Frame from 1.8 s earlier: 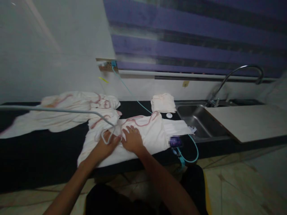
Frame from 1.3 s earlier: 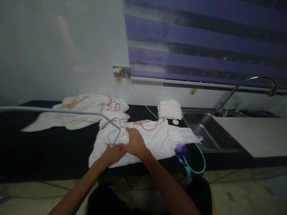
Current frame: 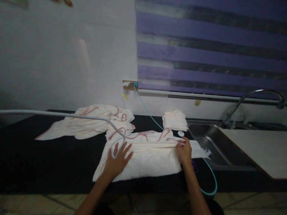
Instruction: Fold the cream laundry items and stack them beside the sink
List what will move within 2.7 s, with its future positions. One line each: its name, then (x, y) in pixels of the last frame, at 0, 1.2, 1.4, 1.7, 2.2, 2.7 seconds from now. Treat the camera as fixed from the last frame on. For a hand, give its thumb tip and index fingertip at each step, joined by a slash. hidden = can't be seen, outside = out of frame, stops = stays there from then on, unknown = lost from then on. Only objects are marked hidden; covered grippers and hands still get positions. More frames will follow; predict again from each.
cream garment with pink trim: (143, 156) (142, 150) (141, 150) (140, 151) stops
left hand: (127, 158)/(132, 151) (123, 154)/(126, 145) (123, 154)/(126, 145) (123, 155)/(127, 149) (124, 153)/(125, 144) (125, 153)/(125, 144)
right hand: (178, 145)/(180, 138) (191, 134)/(192, 132) unknown

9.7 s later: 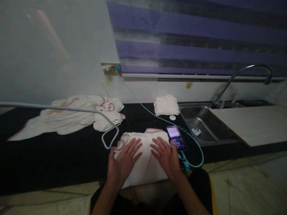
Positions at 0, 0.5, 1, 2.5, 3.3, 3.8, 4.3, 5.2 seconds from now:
cream garment with pink trim: (143, 158) (143, 155) (142, 156) (168, 100) (166, 106) stops
left hand: (116, 147)/(136, 140) (151, 180)/(152, 154) (112, 182)/(131, 163) (163, 89)/(156, 87) (160, 122)/(159, 123) (147, 122)/(144, 127) (137, 114)/(137, 122) (132, 115)/(130, 121)
right hand: (169, 140)/(158, 140) (151, 152)/(149, 146) (169, 182)/(152, 164) (174, 87)/(177, 82) (162, 103)/(164, 98) (162, 99)/(165, 97) (137, 120)/(135, 121) (136, 115)/(137, 125)

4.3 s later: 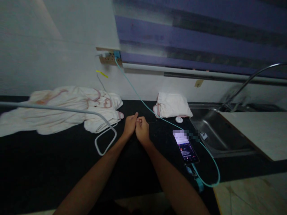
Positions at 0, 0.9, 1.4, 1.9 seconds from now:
left hand: (139, 113)/(138, 123) (132, 114)/(130, 121) unknown
right hand: (139, 121)/(137, 123) (137, 115)/(138, 127) (133, 118)/(137, 129) (131, 120)/(135, 130)

